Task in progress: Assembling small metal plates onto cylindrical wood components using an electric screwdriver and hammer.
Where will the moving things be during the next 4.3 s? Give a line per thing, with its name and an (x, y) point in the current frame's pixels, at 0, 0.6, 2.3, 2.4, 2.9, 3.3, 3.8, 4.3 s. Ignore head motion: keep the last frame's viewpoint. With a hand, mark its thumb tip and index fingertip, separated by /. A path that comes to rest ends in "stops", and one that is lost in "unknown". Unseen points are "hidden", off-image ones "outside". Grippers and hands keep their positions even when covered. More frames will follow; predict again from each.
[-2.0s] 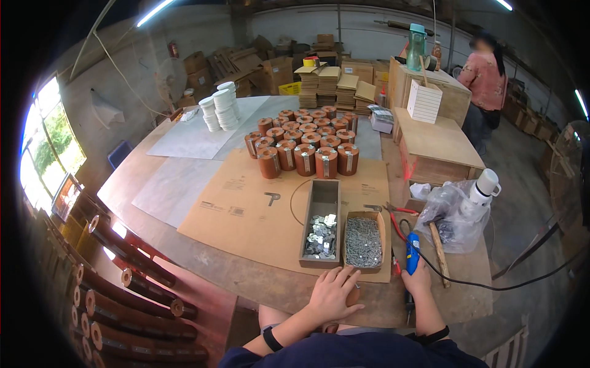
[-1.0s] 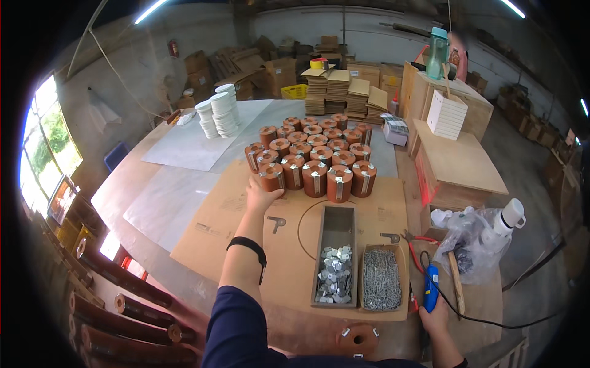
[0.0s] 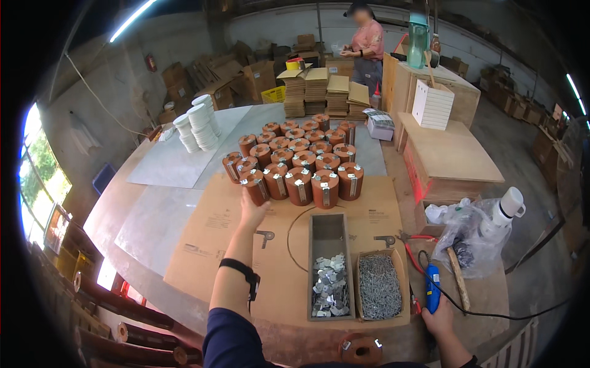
left hand: (268, 203)/(247, 185) (286, 311)/(276, 303) (293, 322)/(287, 330) (294, 322)/(288, 329) (298, 325)/(293, 331) stops

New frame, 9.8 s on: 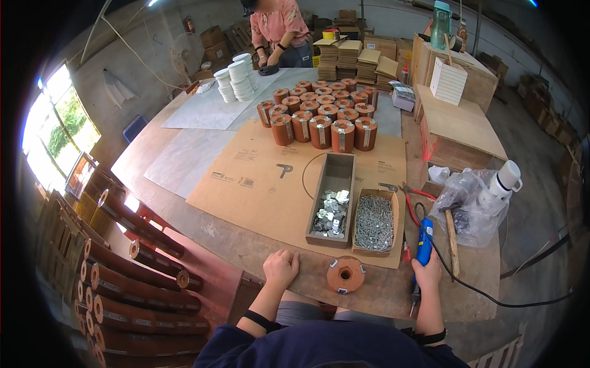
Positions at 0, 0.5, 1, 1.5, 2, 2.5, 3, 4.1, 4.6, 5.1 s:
left hand: (297, 255)/(290, 261) (297, 254)/(291, 260) (333, 285)/(316, 244) (344, 295)/(333, 260) (341, 295)/(335, 262) (342, 295)/(334, 262) (340, 292)/(332, 260) (338, 293)/(327, 267) (347, 290)/(333, 266) (355, 293)/(341, 264)

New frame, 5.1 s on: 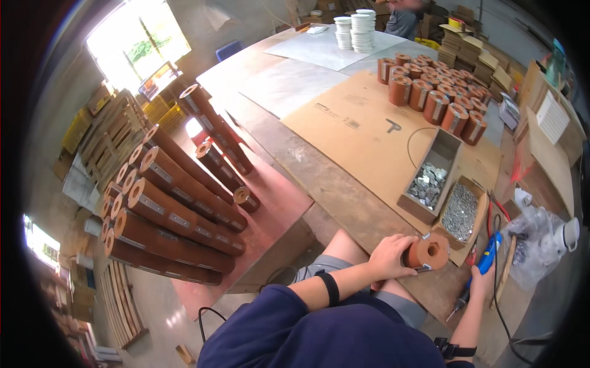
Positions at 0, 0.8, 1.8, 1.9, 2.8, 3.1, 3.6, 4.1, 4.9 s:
small metal plate: hidden hidden (438, 206) (440, 228) (429, 259) stops
left hand: (413, 273)/(416, 238) (430, 188)/(433, 183) (431, 206)/(430, 205) (432, 226)/(434, 224) (415, 270)/(427, 255) (419, 271)/(429, 257) (416, 268)/(428, 256) (418, 268)/(432, 251) (457, 231)/(460, 222)

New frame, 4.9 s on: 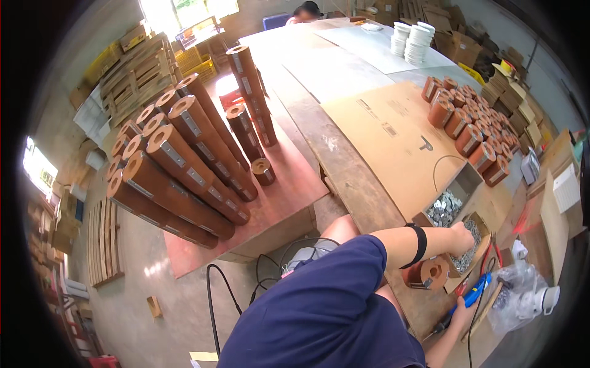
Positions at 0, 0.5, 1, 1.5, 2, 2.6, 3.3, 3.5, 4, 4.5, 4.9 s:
blue electric screwdriver: (471, 297) (478, 303) (506, 328) (511, 332) (510, 331) (507, 330) (509, 326) (514, 307) (511, 284) (509, 282) (499, 278)
small metal screw: hidden hidden hidden (431, 290) (426, 290) (422, 293) (419, 295) (443, 284) hidden hidden hidden
left hand: (456, 260)/(461, 252) (470, 261)/(468, 249) (465, 255)/(464, 246) (427, 290)/(432, 285) (426, 290)/(428, 289) (420, 294)/(421, 291) (417, 298)/(419, 293) (423, 285)/(434, 280) (416, 277)/(433, 275) (416, 277)/(432, 274) (417, 289)/(433, 272)
right hand: (461, 299)/(480, 294) (474, 301)/(474, 299) (510, 326)/(522, 311) (517, 338)/(542, 308) (508, 336)/(538, 304) (503, 337)/(533, 302) (495, 335)/(533, 295) (497, 294)/(529, 274) (483, 269)/(515, 255) (479, 267)/(512, 254) (468, 265)/(501, 254)

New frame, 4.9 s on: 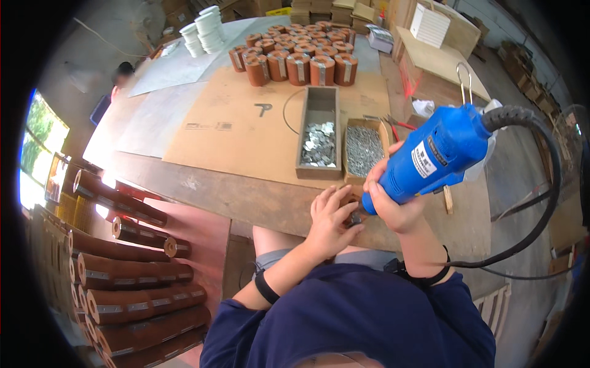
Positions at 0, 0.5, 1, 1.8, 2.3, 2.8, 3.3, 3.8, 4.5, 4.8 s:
blue electric screwdriver: (415, 166) (401, 162) (397, 142) (453, 169) (435, 198) (430, 200) stops
small metal plate: (354, 218) (356, 216) (354, 216) (353, 215) (352, 216) (353, 216) hidden hidden (348, 195) (348, 195)
left hand: (358, 229)/(356, 205) (363, 227)/(358, 207) (359, 224)/(353, 208) (354, 224)/(353, 206) (352, 224)/(351, 207) (357, 225)/(353, 207) (351, 227)/(348, 215) (357, 224)/(347, 207) (345, 164)/(338, 152) (323, 162)/(317, 156)
right hand: (369, 184)/(394, 146) (366, 180)/(385, 141) (359, 175)/(373, 136) (448, 159)/(455, 145) (434, 185)/(432, 187) (430, 187)/(429, 190) stops

